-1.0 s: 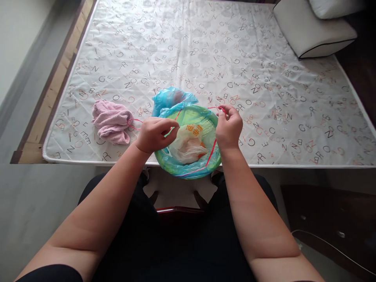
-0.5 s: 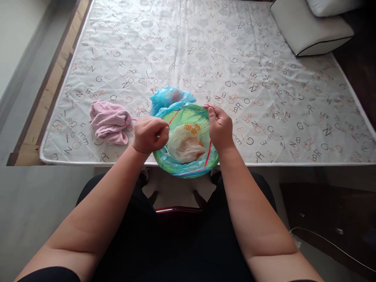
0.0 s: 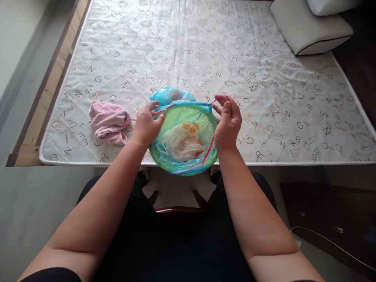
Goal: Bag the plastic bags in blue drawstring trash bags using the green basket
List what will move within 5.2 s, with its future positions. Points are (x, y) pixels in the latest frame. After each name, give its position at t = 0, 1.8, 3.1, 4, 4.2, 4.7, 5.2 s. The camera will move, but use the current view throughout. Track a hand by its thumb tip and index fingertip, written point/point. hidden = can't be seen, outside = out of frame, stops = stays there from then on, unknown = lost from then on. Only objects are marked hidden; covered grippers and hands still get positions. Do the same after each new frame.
blue drawstring trash bag: (184, 139) (189, 119) (181, 116) (186, 115) (189, 119) (198, 116) (180, 117)
green plastic basket: (184, 139) (199, 116) stops
left hand: (164, 115)/(161, 105) (161, 117)/(159, 119) unknown
right hand: (223, 103)/(217, 89) (224, 112)/(223, 114) (226, 110)/(230, 116) (192, 118)/(190, 119) (200, 119)/(197, 122) (168, 143)/(173, 130) (181, 138)/(185, 140)

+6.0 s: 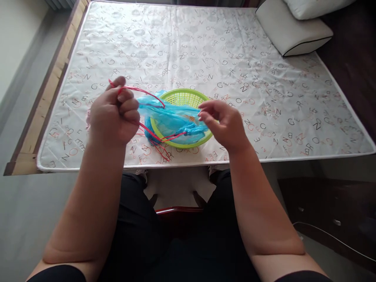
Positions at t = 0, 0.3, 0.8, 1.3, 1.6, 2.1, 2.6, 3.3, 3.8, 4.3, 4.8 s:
blue drawstring trash bag: (173, 119) (175, 119) (186, 123) (184, 127) (183, 126) (181, 126) (186, 119) (180, 123) stops
right hand: (198, 117)/(195, 111) (182, 129)/(170, 106) (172, 135)/(173, 140) (190, 113)/(204, 128) (192, 112)/(197, 113) (190, 106)/(190, 109) (251, 91)/(242, 97) (234, 92)/(227, 98) (229, 93)/(222, 99) stops

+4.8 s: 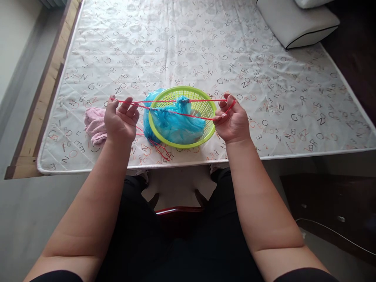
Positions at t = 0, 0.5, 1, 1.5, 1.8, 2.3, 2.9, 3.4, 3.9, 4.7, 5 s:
left hand: (117, 86)/(122, 96) (114, 97)/(115, 96) (116, 97)/(117, 97) (116, 98)/(116, 96) (117, 98)/(116, 96) (124, 97)/(111, 89) (124, 93)/(129, 91) (127, 96)/(118, 90) (130, 101)/(123, 103) (191, 125)/(192, 122) (205, 140)/(202, 141)
right hand: (230, 91)/(221, 98) (229, 92)/(225, 96) (228, 93)/(225, 97) (228, 93)/(224, 97) (229, 92)/(224, 96) (222, 95)/(224, 99) (223, 93)/(221, 98) (225, 93)/(224, 98) (230, 91)/(227, 97) (202, 94)/(207, 74) (186, 105)/(184, 89)

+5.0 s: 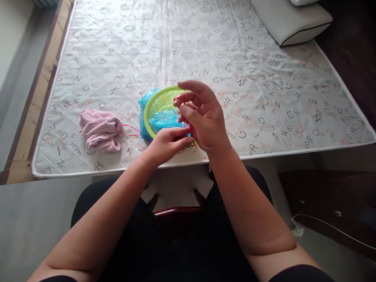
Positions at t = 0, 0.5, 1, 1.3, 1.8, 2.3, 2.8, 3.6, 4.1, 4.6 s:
blue drawstring trash bag: (170, 124) (174, 125) (181, 128) (179, 130) (176, 133) (176, 135) (177, 133) (177, 125) (175, 125) (174, 126)
left hand: (199, 139)/(197, 141) (197, 142)/(194, 145) (178, 120)/(175, 121) (172, 112)/(166, 117) (176, 118)/(171, 121) (181, 125)/(175, 125) (178, 127)/(176, 128) (158, 115)/(156, 115) (151, 105)/(148, 110) (155, 107)/(155, 110)
right hand: (178, 105)/(176, 89) (186, 108)/(178, 106) (190, 106)/(194, 109) (177, 117)/(181, 119) (171, 124)/(177, 125) (175, 129)/(174, 129) (176, 123)/(176, 123) (231, 87)/(227, 96) (211, 91)/(210, 91) (176, 128)/(175, 120)

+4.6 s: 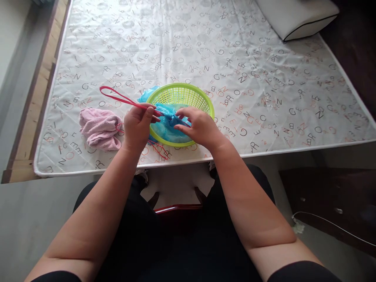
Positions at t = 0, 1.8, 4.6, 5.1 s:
blue drawstring trash bag: (173, 124) (176, 127) hidden (126, 116)
pink towel: (100, 128) (100, 128) (100, 128) (94, 101)
left hand: (154, 105)/(154, 109) (156, 107)/(158, 129) unknown

